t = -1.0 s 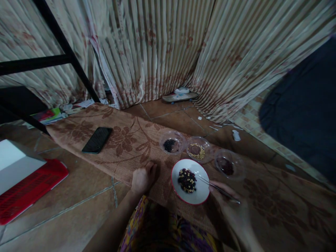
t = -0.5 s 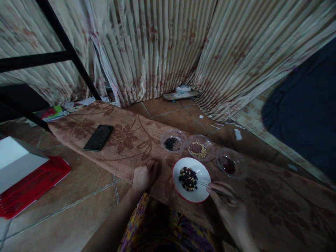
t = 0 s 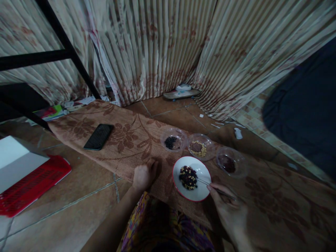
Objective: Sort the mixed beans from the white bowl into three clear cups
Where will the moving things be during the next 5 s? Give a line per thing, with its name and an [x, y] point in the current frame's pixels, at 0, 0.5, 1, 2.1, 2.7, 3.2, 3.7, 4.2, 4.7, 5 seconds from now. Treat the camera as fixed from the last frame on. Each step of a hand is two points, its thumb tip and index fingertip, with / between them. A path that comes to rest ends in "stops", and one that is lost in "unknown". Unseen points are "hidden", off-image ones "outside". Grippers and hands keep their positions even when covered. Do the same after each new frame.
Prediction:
metal tweezers: [213, 188] [210, 185] [211, 185] [233, 164] [216, 188] [214, 186] [214, 186] [213, 185] [214, 185] [218, 182]
right hand: [209, 187]/[210, 187] [207, 185]/[206, 185] [207, 185]/[206, 185] [224, 157]/[224, 158] [212, 187]/[211, 187] [209, 185]/[208, 184] [210, 185]/[210, 184] [210, 184]/[209, 184] [210, 185]/[209, 185] [217, 180]/[216, 181]

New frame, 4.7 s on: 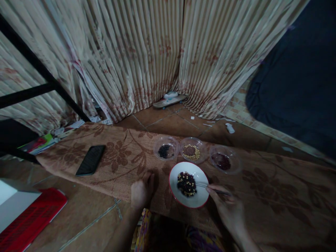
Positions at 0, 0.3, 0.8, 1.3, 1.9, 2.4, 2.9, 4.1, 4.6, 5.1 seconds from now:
metal tweezers: [212, 188] [215, 184] [224, 164] [212, 187] [210, 186] [210, 188] [213, 186] [217, 195] [213, 196] [212, 195]
right hand: [208, 188]/[208, 188] [213, 182]/[213, 183] [215, 161]/[216, 162] [210, 188]/[210, 188] [208, 187]/[208, 187] [208, 189]/[208, 188] [210, 186]/[211, 186] [216, 197]/[217, 194] [212, 198]/[211, 196] [212, 198]/[210, 196]

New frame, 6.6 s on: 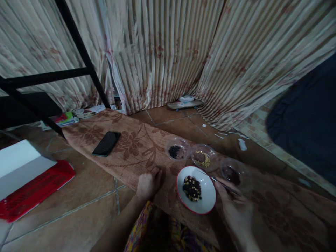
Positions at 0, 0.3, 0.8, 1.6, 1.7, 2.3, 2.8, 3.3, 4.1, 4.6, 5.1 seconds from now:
metal tweezers: [217, 181] [221, 201] [218, 204] [216, 205] [216, 205] [219, 203] [207, 163] [218, 179] [216, 195] stops
right hand: [216, 183]/[216, 181] [221, 203]/[219, 201] [217, 206]/[215, 204] [214, 205]/[211, 203] [214, 205]/[211, 203] [218, 205]/[216, 202] [205, 164]/[203, 161] [215, 178]/[213, 175] [214, 197]/[210, 193] [213, 196]/[209, 191] [216, 196]/[212, 192]

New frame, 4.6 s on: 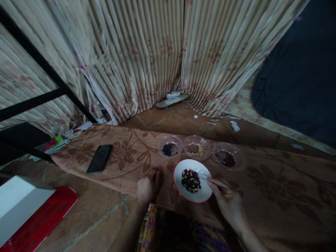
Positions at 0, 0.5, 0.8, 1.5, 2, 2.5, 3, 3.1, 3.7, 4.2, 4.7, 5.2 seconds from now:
metal tweezers: [210, 181] [213, 180] [210, 179] [210, 178] [209, 178] [211, 171] [200, 157] [208, 166] [214, 183] [211, 182] [214, 180] [191, 152]
right hand: [210, 183]/[206, 180] [212, 182]/[209, 180] [209, 181]/[206, 178] [209, 180]/[206, 178] [208, 181]/[205, 178] [209, 171]/[207, 169] [197, 159]/[197, 156] [205, 167]/[205, 164] [211, 184]/[210, 182] [209, 183]/[208, 183] [212, 182]/[212, 181] [190, 152]/[189, 151]

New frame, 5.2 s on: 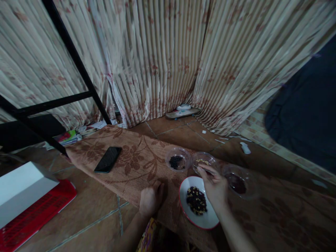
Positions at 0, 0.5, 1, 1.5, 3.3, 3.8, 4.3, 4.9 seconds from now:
metal tweezers: [202, 169] [195, 217] [181, 190] [186, 182] [187, 164] [186, 174] [186, 185] [186, 183]
left hand: [162, 185]/[161, 190] [188, 221]/[195, 210] [186, 196]/[186, 194] [189, 184]/[188, 184] [198, 170]/[195, 173] unknown
right hand: [201, 169]/[199, 167] [196, 224]/[191, 221] [233, 224]/[228, 218] [229, 219]/[222, 214] stops

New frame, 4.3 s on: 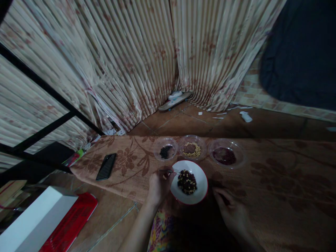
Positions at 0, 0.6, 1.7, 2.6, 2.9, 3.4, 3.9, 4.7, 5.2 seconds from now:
metal tweezers: [171, 172] [172, 171] [173, 171] [169, 149] [171, 170] [172, 171] [172, 171] [172, 172] [170, 166]
left hand: [173, 174]/[174, 173] [175, 171]/[176, 170] [176, 171]/[178, 172] [177, 151]/[178, 154] [175, 169]/[176, 170] [175, 172]/[175, 172] [175, 172]/[176, 172] [174, 173]/[176, 173] [172, 167]/[172, 169]

